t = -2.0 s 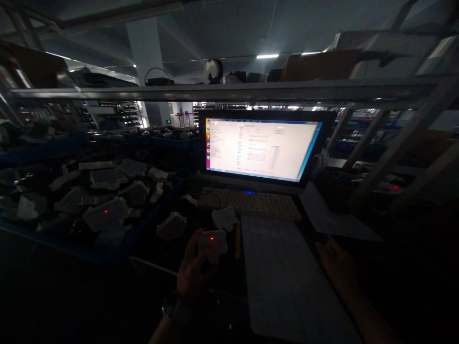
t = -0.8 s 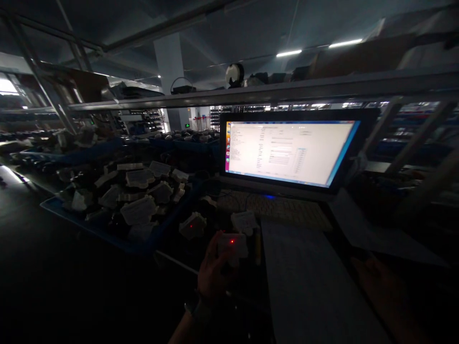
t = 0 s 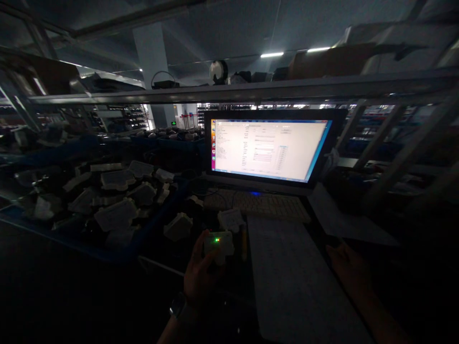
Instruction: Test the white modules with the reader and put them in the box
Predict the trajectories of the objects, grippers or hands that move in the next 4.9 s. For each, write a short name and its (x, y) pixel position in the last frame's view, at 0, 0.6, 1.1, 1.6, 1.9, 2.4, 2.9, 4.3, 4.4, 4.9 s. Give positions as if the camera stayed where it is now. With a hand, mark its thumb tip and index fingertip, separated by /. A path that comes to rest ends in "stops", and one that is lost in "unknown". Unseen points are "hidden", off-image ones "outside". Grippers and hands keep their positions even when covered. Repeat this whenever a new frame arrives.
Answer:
blue reader cable with connector: hidden hidden hidden (195, 217) (190, 206) (190, 213) (205, 212) stops
left hand: (218, 259)/(219, 249) (218, 260)/(214, 241) (205, 245)/(199, 230) (205, 223)/(205, 216) (201, 210)/(196, 204) (199, 232)/(193, 222) (211, 238)/(208, 231) (210, 242)/(208, 235) stops
right hand: (328, 245)/(341, 260) (328, 245)/(342, 260) (328, 245)/(342, 260) (328, 244)/(342, 259) (329, 245)/(342, 259) (329, 245)/(341, 258) (330, 245)/(342, 259) (393, 273)/(395, 261) (394, 273)/(393, 260) (396, 273)/(391, 260)

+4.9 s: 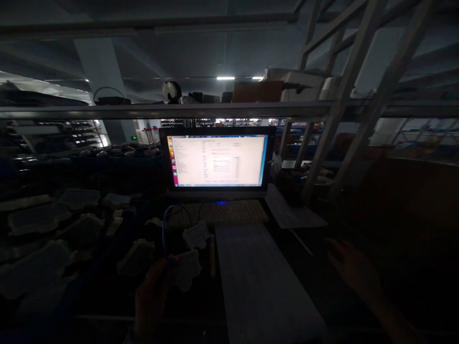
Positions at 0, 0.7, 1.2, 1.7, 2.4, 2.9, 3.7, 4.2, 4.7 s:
blue reader cable with connector: (165, 239) (165, 240) (166, 240) (166, 240) (136, 245) (138, 246) (142, 247) stops
yellow marker pen: (212, 257) (212, 257) (212, 257) (212, 257) (212, 257) (212, 257) (273, 228) (281, 234) (284, 221)
left hand: (172, 270)/(171, 262) (172, 271)/(172, 261) (172, 271)/(172, 261) (171, 271)/(171, 261) (155, 273)/(148, 268) (157, 273)/(153, 266) (159, 272)/(151, 267) (162, 270)/(148, 270) (163, 269)/(147, 269)
right hand: (329, 250)/(325, 240) (329, 250)/(325, 240) (328, 249)/(325, 240) (329, 250)/(325, 240) (326, 247)/(323, 233) (223, 253)/(215, 255) (273, 220)/(273, 226) (280, 223)/(278, 223) (280, 224)/(278, 226)

